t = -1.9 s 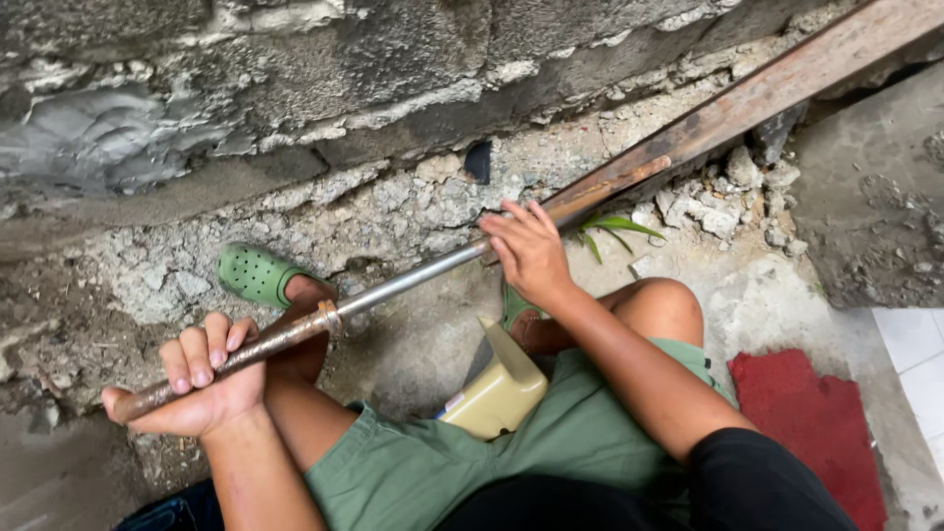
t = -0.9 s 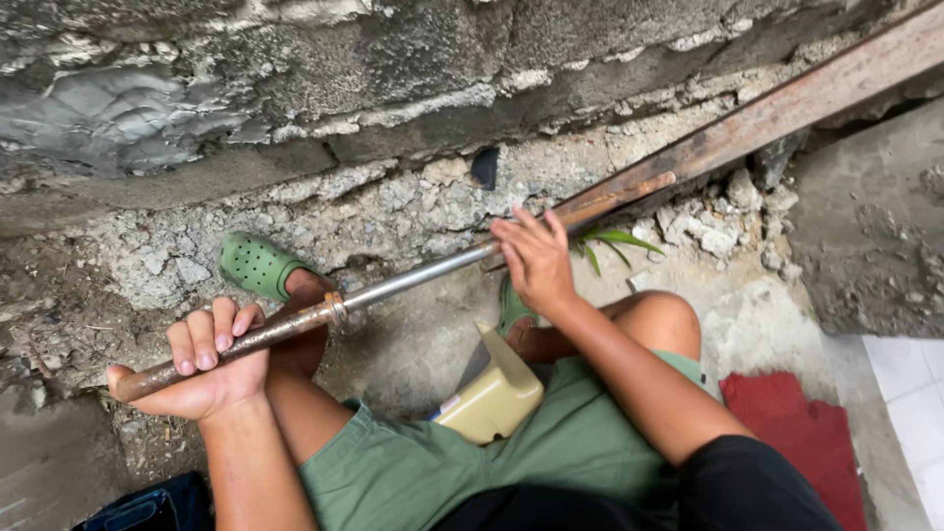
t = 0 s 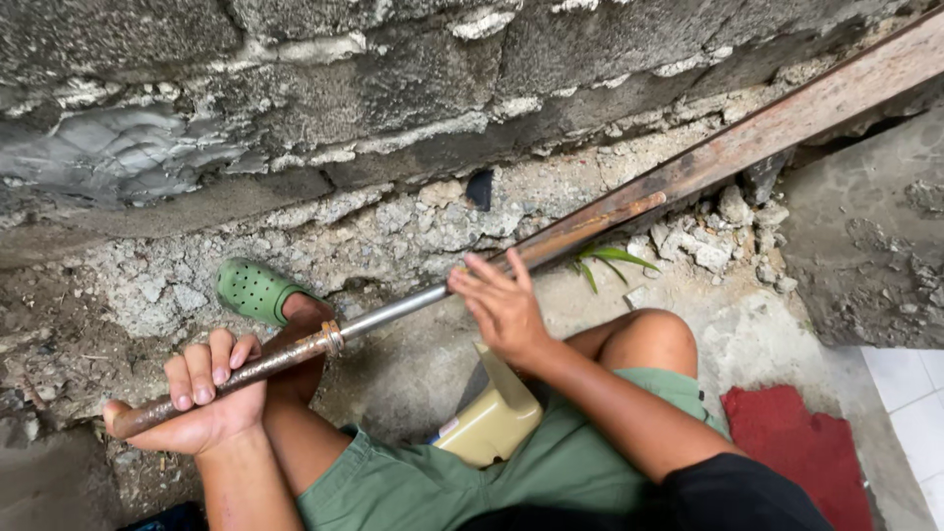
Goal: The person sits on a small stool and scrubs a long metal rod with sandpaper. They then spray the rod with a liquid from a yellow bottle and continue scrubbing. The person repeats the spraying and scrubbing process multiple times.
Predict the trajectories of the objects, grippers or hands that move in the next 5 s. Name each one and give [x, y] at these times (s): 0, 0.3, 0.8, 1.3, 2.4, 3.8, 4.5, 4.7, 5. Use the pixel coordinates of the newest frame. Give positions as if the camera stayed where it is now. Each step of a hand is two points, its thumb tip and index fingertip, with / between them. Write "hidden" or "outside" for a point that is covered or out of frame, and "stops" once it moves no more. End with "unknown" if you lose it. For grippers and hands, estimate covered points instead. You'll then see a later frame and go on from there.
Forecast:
right hand: [469, 289]/[454, 276] [504, 257]/[498, 244] [492, 273]/[481, 260] [488, 272]/[478, 257] [479, 290]/[468, 266] [489, 287]/[481, 263] [493, 288]/[484, 264] [494, 294]/[486, 267] [486, 292]/[479, 263]

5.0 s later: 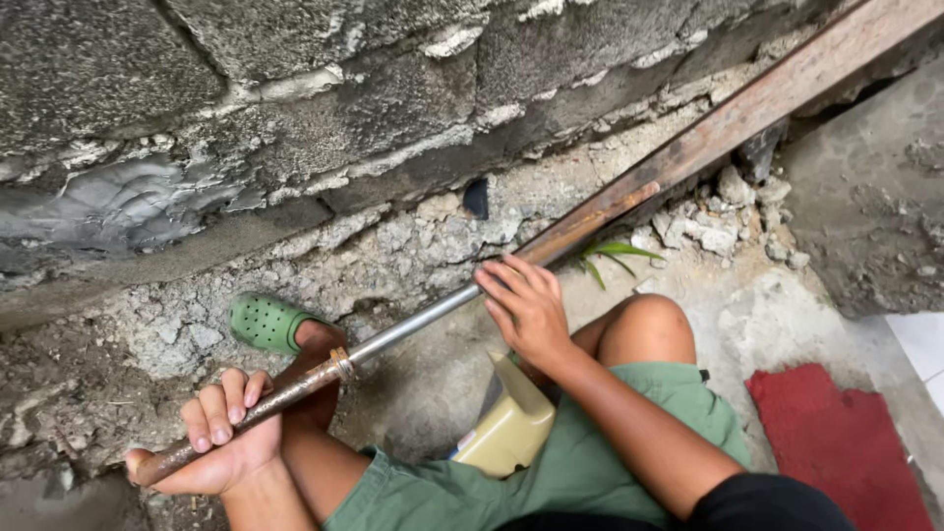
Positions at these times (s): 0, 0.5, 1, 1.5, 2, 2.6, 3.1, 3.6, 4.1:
left hand: [125, 463]/[207, 456] [127, 454]/[206, 450] [130, 453]/[209, 450] [127, 456]/[205, 449] [127, 458]/[205, 450] [111, 448]/[201, 441] [159, 412]/[190, 433] [111, 445]/[200, 441] [110, 450]/[199, 442]

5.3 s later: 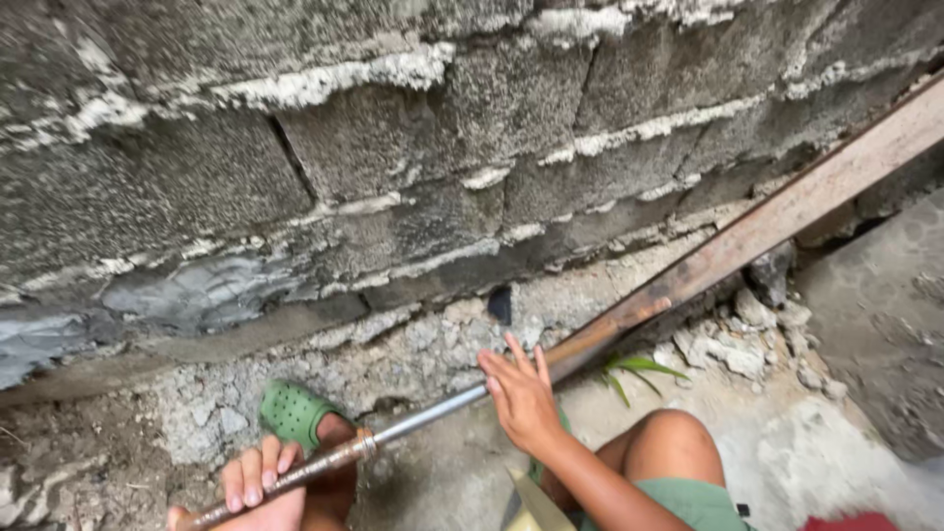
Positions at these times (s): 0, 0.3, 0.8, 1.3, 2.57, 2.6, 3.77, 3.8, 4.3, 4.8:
brown sandpaper piece: hidden hidden hidden hidden hidden hidden hidden hidden [517, 370] [407, 364]
left hand: [167, 510]/[234, 513] [169, 511]/[233, 513] [162, 509]/[234, 514] [168, 510]/[234, 514] [169, 502]/[236, 514] [169, 505]/[237, 516] [169, 515]/[234, 515] [169, 515]/[234, 515] [169, 518]/[236, 516] [155, 483]/[240, 483]
right hand: [498, 386]/[486, 363] [498, 383]/[486, 359] [498, 385]/[486, 361] [506, 388]/[493, 362] [495, 384]/[485, 360] [492, 383]/[482, 358] [488, 390]/[476, 367] [484, 392]/[472, 369] [514, 400]/[498, 372] [423, 345]/[404, 344]

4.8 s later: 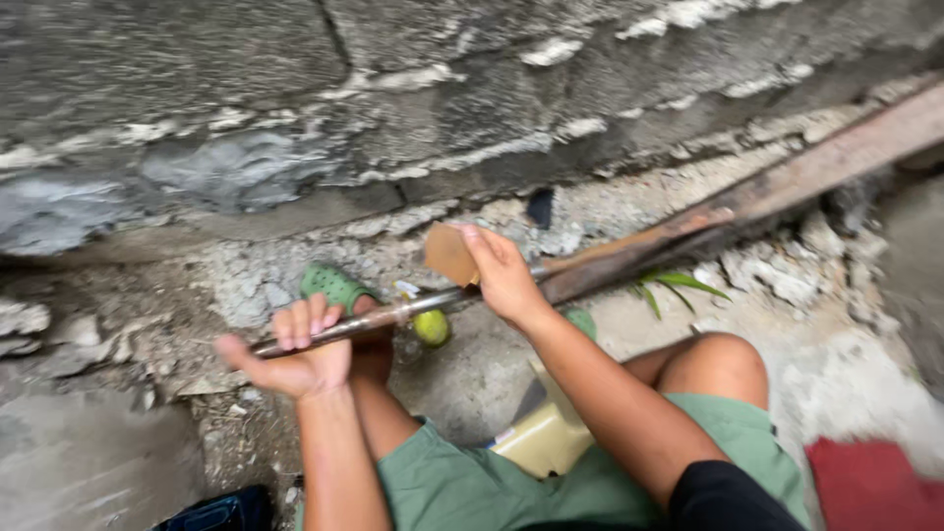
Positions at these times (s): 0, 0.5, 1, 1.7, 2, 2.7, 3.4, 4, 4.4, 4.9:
long rusty metal rod: [465, 294] [465, 280] [460, 276] [452, 245] [431, 214] [423, 220] [448, 236] [461, 271] [470, 292] [464, 293]
brown sandpaper piece: [450, 254] [306, 263] [293, 289] [305, 278] [297, 262] [292, 282] [293, 289] [292, 289] [295, 304] [294, 306]
yellow spray bottle: [428, 320] [428, 320] [425, 314] [422, 304] [416, 294] [406, 295] [441, 323] [499, 332] [561, 375] [554, 393]
left hand: [211, 345]/[288, 352] [257, 304]/[281, 281] [283, 300]/[299, 276] [284, 274]/[291, 287] [280, 255]/[289, 266] [278, 274]/[293, 287] [279, 284]/[295, 292] [276, 291]/[293, 285] [280, 312]/[289, 297] [279, 313]/[291, 305]
right hand: [468, 235]/[447, 233] [330, 261]/[323, 252] [310, 287]/[299, 253] [403, 288]/[408, 268] [387, 272]/[405, 262] [381, 265]/[396, 246] [417, 302]/[422, 276] [496, 329]/[501, 307] [531, 335]/[512, 309] [547, 367]/[539, 351]

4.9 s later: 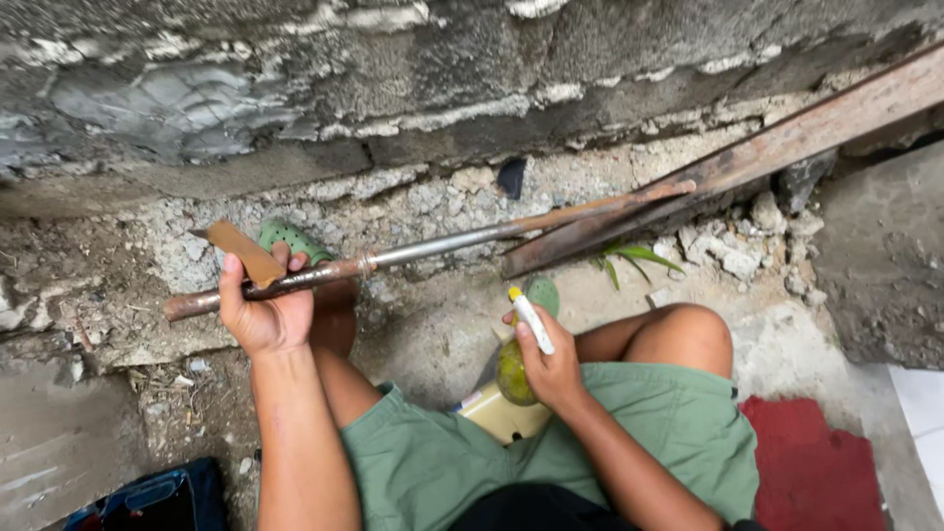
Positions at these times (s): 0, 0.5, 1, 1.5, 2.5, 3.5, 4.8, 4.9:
yellow spray bottle: [521, 358] [536, 342] [572, 308] [583, 310] [587, 306] [590, 310] [571, 310] [569, 312]
right hand: [521, 326]/[514, 310] [574, 289]/[541, 284] [605, 240]/[570, 244] [602, 240]/[575, 231] [609, 238]/[586, 248] [596, 245]/[596, 221] [574, 251]/[574, 224] [574, 252]/[577, 221]

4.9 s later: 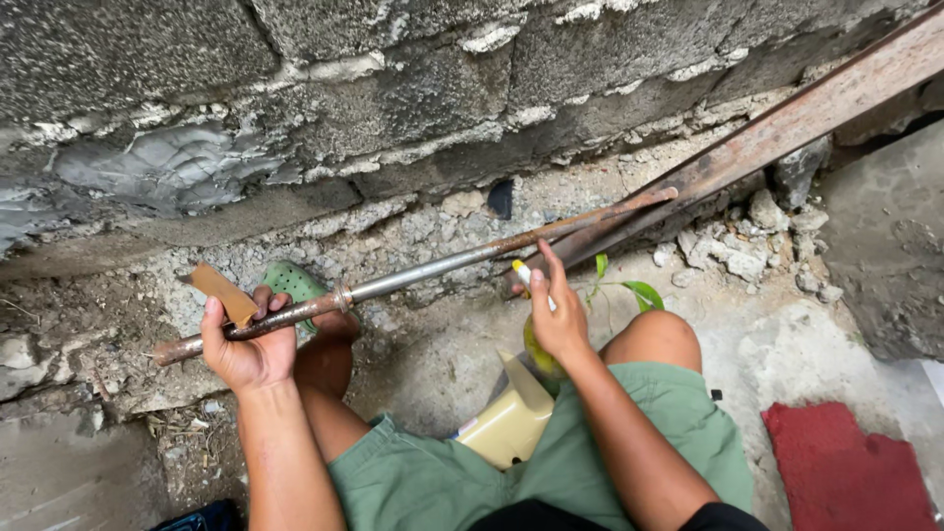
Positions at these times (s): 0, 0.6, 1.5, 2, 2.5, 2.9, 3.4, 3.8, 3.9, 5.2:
brown sandpaper piece: [223, 294] [224, 296] [220, 288] [200, 285] [186, 286] [192, 288] [189, 287] [194, 311] [197, 309] [212, 301]
yellow spray bottle: [540, 333] [499, 347] [432, 349] [419, 349] [421, 353] [423, 355] [424, 369] [441, 369] [444, 367] [505, 324]
left hand: [209, 302]/[220, 294] [208, 304]/[220, 296] [200, 298]/[218, 303] [195, 307]/[217, 309] [202, 309]/[218, 320] [206, 312]/[224, 326] [198, 308]/[219, 329] [197, 328]/[205, 317] [198, 321]/[208, 313] [201, 306]/[220, 310]
right hand: [539, 274]/[541, 244] [487, 300]/[489, 261] [413, 318]/[417, 267] [400, 320]/[402, 269] [404, 326]/[405, 276] [406, 331]/[408, 281] [414, 344]/[413, 290] [439, 330]/[437, 282] [436, 327]/[438, 278] [495, 290]/[509, 247]

